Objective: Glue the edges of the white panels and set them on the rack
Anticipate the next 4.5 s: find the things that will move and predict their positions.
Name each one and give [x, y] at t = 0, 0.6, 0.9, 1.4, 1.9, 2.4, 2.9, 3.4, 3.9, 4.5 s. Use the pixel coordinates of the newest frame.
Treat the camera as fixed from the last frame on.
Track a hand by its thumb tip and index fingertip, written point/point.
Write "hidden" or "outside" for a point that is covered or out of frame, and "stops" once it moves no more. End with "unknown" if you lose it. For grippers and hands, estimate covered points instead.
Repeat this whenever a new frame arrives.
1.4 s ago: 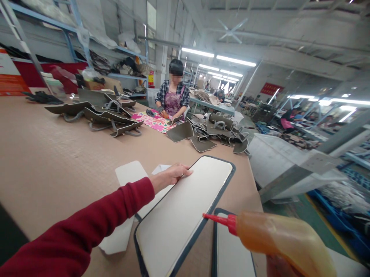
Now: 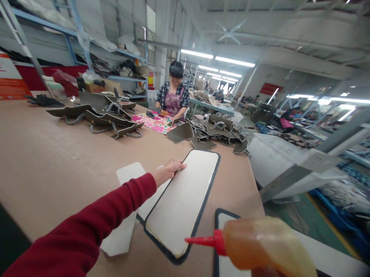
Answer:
glue bottle with red nozzle: hidden [295, 204] [283, 215] [289, 230] [286, 213] [266, 240] [266, 207] [252, 222] [244, 216] [243, 241]
white panel with dark border: [184, 200] [179, 208] [179, 210] [179, 204] [182, 210] [186, 200] [189, 213] [189, 216] [189, 216] [186, 215]
left hand: [190, 167]/[187, 165] [196, 174]/[196, 171] [193, 172]/[193, 169] [192, 169]/[192, 165] [195, 171]/[196, 167] [193, 167]/[192, 163] [200, 171]/[199, 167] [206, 178]/[205, 174] [209, 180]/[208, 176] [201, 178]/[203, 175]

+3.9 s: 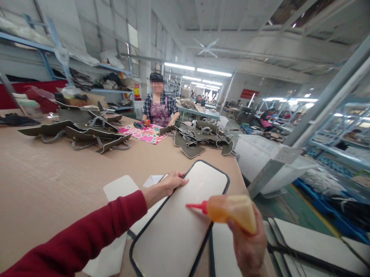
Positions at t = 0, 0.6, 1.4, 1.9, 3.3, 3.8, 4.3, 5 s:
glue bottle with red nozzle: [228, 211] [228, 235] [214, 227] [228, 222] hidden hidden [272, 249] [222, 225]
white panel with dark border: [180, 222] [177, 221] [179, 219] [173, 218] [179, 234] stops
left hand: [195, 183]/[195, 179] [189, 182]/[191, 179] [190, 184]/[192, 180] [183, 182]/[184, 178] [162, 201]/[158, 195] [148, 267]/[136, 251] [148, 262]/[134, 258] outside
right hand: [227, 219]/[246, 202] [231, 235]/[246, 216] [224, 224]/[234, 207] [229, 229]/[235, 216] unknown

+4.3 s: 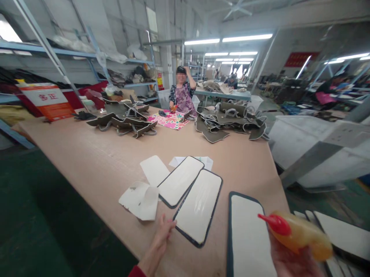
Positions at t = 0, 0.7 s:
glue bottle with red nozzle: [298, 233] [242, 205]
left hand: [174, 219]/[164, 215] [179, 237]/[169, 233]
right hand: [299, 236]/[293, 225] [240, 213]/[233, 203]

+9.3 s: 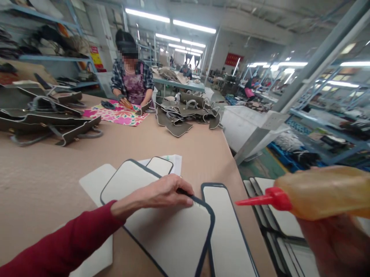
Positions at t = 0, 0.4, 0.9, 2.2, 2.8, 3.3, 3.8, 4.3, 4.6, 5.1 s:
glue bottle with red nozzle: [321, 193] [304, 196] outside outside [359, 234] [346, 226] [327, 222] [325, 227] [328, 236] [328, 242]
white panel with dark border: [159, 219] [167, 235] outside outside outside [170, 274] [171, 274] [159, 264] [157, 257] [151, 250]
left hand: [192, 205]/[189, 210] [206, 229]/[205, 231] outside [232, 252]/[228, 246] [215, 220]/[206, 218] [206, 210]/[195, 210] [204, 208]/[199, 209] [199, 203]/[197, 204] [197, 202]/[195, 202] [191, 197]/[187, 199]
right hand: [329, 201]/[328, 178] [306, 206]/[298, 176] outside/[344, 189] outside/[364, 201] [362, 249]/[356, 216] [356, 242]/[344, 203] [332, 233]/[326, 202] [323, 240]/[318, 206] [331, 250]/[315, 207] [330, 257]/[317, 208]

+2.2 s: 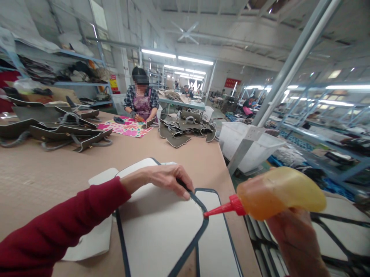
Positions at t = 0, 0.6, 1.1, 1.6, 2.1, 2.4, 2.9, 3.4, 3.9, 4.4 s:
glue bottle with red nozzle: [276, 194] [275, 197] [269, 194] [261, 194] [261, 198] [261, 202] [259, 205] [263, 206] [277, 181] [265, 161]
white panel with dark border: [157, 225] [158, 225] [155, 225] [155, 224] [148, 220] [147, 217] [144, 213] [142, 209] [172, 212] [175, 206]
left hand: [191, 202]/[193, 204] [187, 190]/[183, 193] [183, 187]/[177, 189] [182, 185]/[180, 188] [179, 184]/[179, 186] [178, 183]/[178, 185] [175, 180]/[172, 183] [172, 172]/[171, 174] [171, 167]/[167, 173] [170, 167]/[167, 172]
right hand: [274, 202]/[279, 176] [272, 203]/[277, 188] [269, 199]/[273, 181] [260, 198]/[264, 182] [257, 204]/[261, 186] [257, 207]/[260, 187] [254, 210]/[259, 187] [257, 211]/[265, 195] [273, 185]/[281, 172] [266, 165]/[274, 156]

